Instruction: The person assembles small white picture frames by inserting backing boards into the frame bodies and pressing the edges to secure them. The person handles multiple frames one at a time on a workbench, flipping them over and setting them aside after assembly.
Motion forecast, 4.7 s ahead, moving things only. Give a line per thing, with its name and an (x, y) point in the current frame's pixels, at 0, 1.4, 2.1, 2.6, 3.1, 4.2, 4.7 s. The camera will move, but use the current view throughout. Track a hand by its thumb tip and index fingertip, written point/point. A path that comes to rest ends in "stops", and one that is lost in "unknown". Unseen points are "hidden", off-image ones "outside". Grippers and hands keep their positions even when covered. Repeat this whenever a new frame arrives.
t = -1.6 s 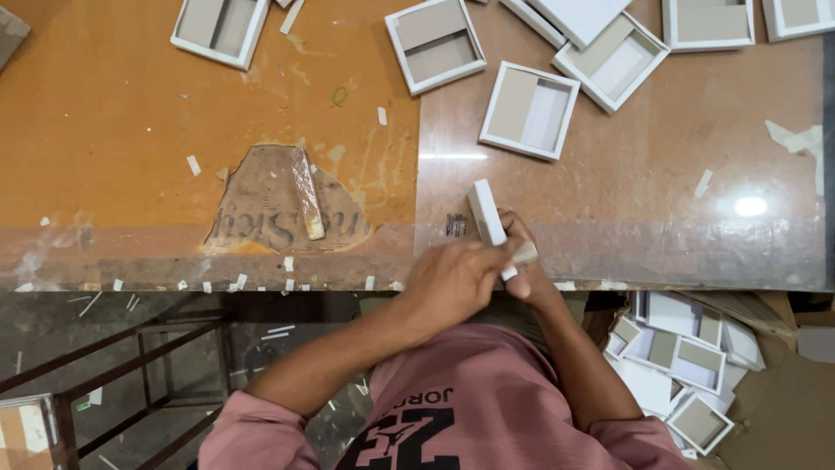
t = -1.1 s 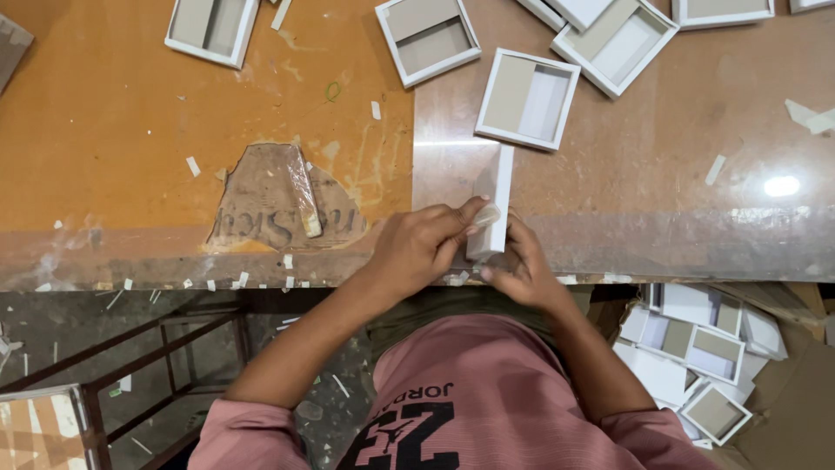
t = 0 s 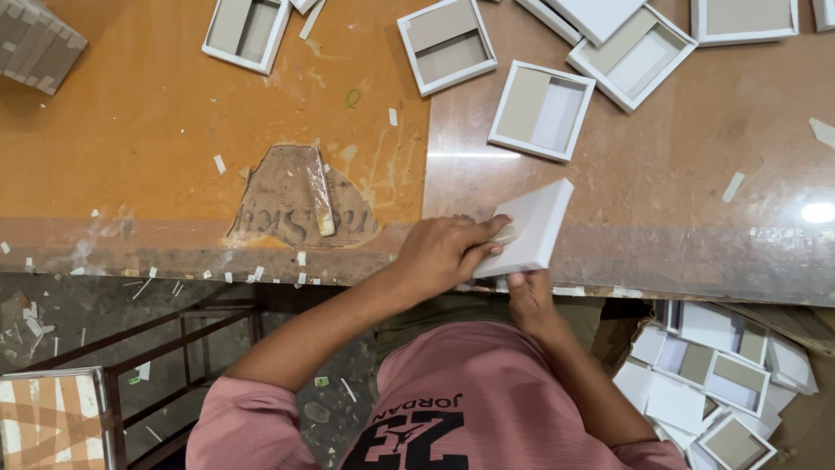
small white square frame with backing board: (528, 231) (485, 224) (500, 230) (508, 250) (506, 268) (501, 240) (524, 230)
flat beige smoothing tool: (501, 234) (440, 157) (518, 261) (519, 302) (479, 164) (502, 175) (474, 196)
left hand: (492, 243)/(504, 215) (442, 173)/(450, 146) (507, 272)/(515, 246) (496, 310)/(524, 289) (478, 169)/(481, 145) (501, 189)/(502, 166) (469, 205)/(476, 185)
right hand: (511, 272)/(503, 243) (505, 279)/(497, 270) (520, 296)/(495, 283) (505, 311)/(488, 281) (509, 317)/(489, 281) (511, 291)/(500, 228) (475, 283)/(492, 225)

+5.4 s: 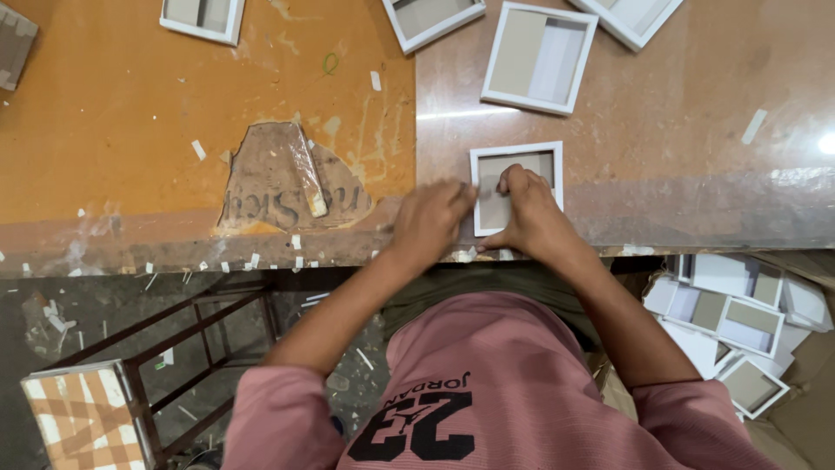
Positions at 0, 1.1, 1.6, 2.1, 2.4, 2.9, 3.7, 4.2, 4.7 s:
small white square frame with backing board: (517, 189) (509, 180) (503, 205) (504, 199) (495, 191) (508, 188) (501, 182) (506, 166) (516, 175)
flat beige smoothing tool: (474, 193) (434, 204) (455, 178) (427, 218) (435, 203) (429, 245) (463, 148) (462, 169) (461, 186)
left hand: (466, 203)/(470, 199) (424, 217)/(432, 197) (449, 195)/(452, 170) (416, 239)/(420, 216) (436, 216)/(441, 194) (424, 256)/(428, 233) (449, 168)/(457, 138) (495, 229)/(513, 204) (522, 146)/(524, 123)
right hand: (479, 247)/(502, 188) (507, 194)/(525, 180) (484, 266)/(477, 237) (471, 213)/(473, 192) (480, 197)/(470, 172) (495, 215)/(488, 184) (545, 204)/(547, 187) (514, 215)/(534, 163) (518, 226)/(558, 189)

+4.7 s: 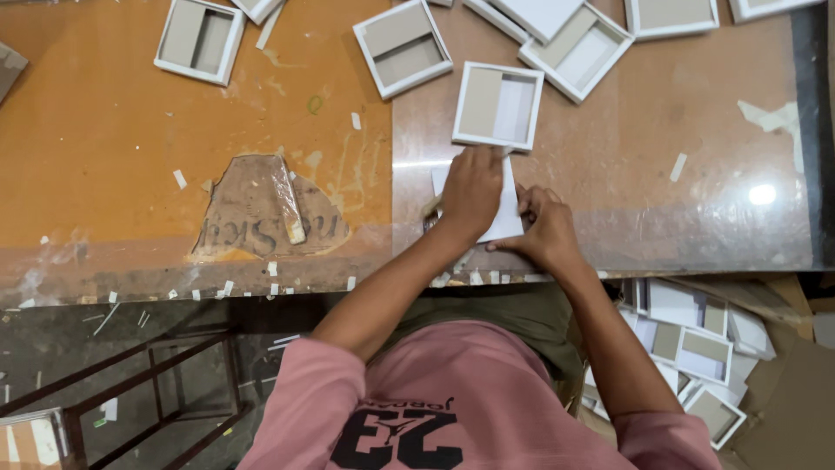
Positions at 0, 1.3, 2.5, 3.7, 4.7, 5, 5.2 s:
small white square frame with backing board: (485, 202) hidden (679, 296) stops
small white square frame with backing board: (498, 107) (498, 107) (503, 159) (507, 211) (496, 208) stops
flat beige smoothing tool: (437, 209) (405, 264) (462, 130) (469, 179) (431, 211) (458, 179) (461, 235)
left hand: (491, 173)/(492, 154) (413, 240)/(450, 239) (448, 141)/(463, 120) (466, 185)/(467, 167) (418, 220)/(428, 200) (444, 190)/(455, 174) (447, 243)/(459, 231)
right hand: (489, 247)/(523, 214) (632, 321)/(718, 290) (476, 210)/(471, 176) (491, 253)/(502, 214) (468, 254)/(468, 219) (481, 273)/(465, 194) (482, 277)/(464, 194)

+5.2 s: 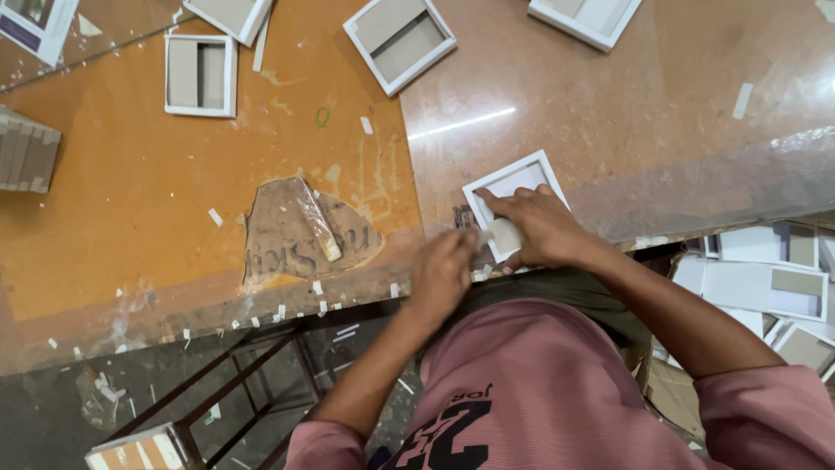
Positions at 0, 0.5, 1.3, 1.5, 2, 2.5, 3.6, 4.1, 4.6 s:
small white square frame with backing board: (517, 205) (518, 209) (534, 215) (533, 214) (526, 214) (498, 217) (466, 207) (455, 234) (461, 235)
flat beige smoothing tool: (480, 238) (484, 226) (459, 241) (475, 194) (445, 243) (493, 205) (471, 188) (462, 240) (480, 334)
left hand: (466, 248)/(478, 234) (473, 234)/(483, 219) (449, 256)/(455, 241) (463, 202)/(477, 184) (431, 252)/(441, 236) (483, 227)/(493, 201) (453, 203)/(464, 176) (443, 255)/(456, 231) (471, 333)/(489, 321)
right hand: (510, 275)/(480, 189) (508, 274)/(484, 186) (495, 284)/(481, 222) (508, 263)/(489, 241) (491, 250)/(482, 225) (530, 184)/(493, 187) (492, 224)/(479, 190) (472, 262)/(446, 191) (484, 271)/(464, 183)

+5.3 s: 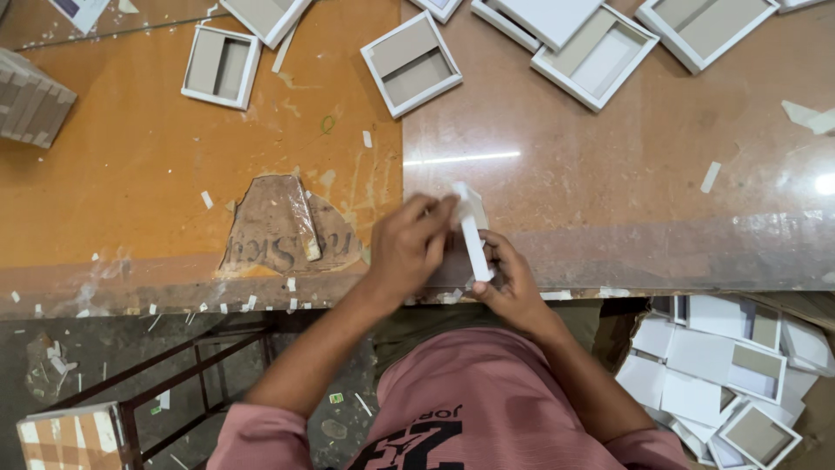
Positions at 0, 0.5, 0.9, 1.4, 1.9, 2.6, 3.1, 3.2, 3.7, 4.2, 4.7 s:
small white square frame with backing board: (471, 232) (484, 229) (470, 231) (468, 243) (484, 241) (507, 214) (508, 214) (505, 213) (479, 223) (504, 232) hidden
flat beige smoothing tool: (453, 198) (492, 308) (437, 222) (442, 218) (513, 343) (490, 190) (479, 176) (505, 163) (491, 231) (473, 312) (465, 288)
left hand: (445, 220)/(457, 196) (474, 316)/(498, 300) (472, 242)/(453, 184) (447, 242)/(435, 199) (503, 336)/(512, 324) (478, 195)/(485, 183) (475, 199)/(480, 180) (493, 184)/(500, 162) (489, 293)/(496, 293) (454, 321)/(465, 312) (460, 293)/(461, 282)
right hand: (473, 284)/(476, 234) (473, 292)/(475, 235) (475, 295)/(471, 278) (485, 238)/(462, 225) (498, 231)/(477, 227) (504, 268)/(530, 179) (520, 268)/(525, 187) (520, 264)/(528, 184) (519, 265)/(511, 197) (470, 270)/(490, 202) (602, 176)/(643, 124)

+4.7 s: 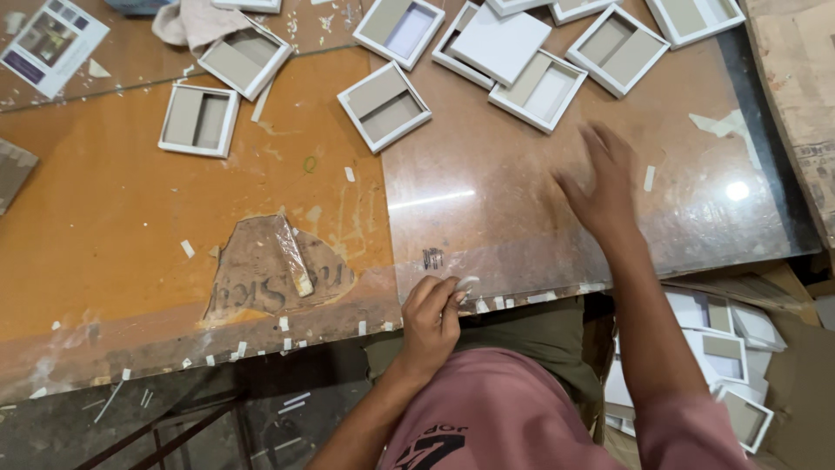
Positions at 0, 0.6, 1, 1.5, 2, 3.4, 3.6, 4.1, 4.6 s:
small white square frame with backing board: (538, 89) (489, 225) (507, 215) (483, 237) (479, 224) (471, 239) (472, 237) (467, 248) (465, 252)
flat beige smoothing tool: (461, 287) (458, 194) (512, 331) (472, 222) (461, 191) (437, 221) (484, 288) (453, 194) (445, 211)
left hand: (457, 293)/(456, 282) (447, 217)/(457, 189) (488, 331)/(519, 311) (461, 251)/(476, 216) (448, 209)/(455, 182) (463, 234)/(447, 194) (482, 287)/(491, 245) (447, 207)/(451, 179) (438, 223)/(443, 201)
right hand: (559, 178)/(583, 131) (488, 281)/(481, 229) (514, 253)/(504, 220) (537, 235)/(480, 233) (485, 265)/(487, 256) (486, 282)/(465, 255) (496, 290)/(466, 245) (468, 310)/(453, 227) (462, 323)/(440, 240)

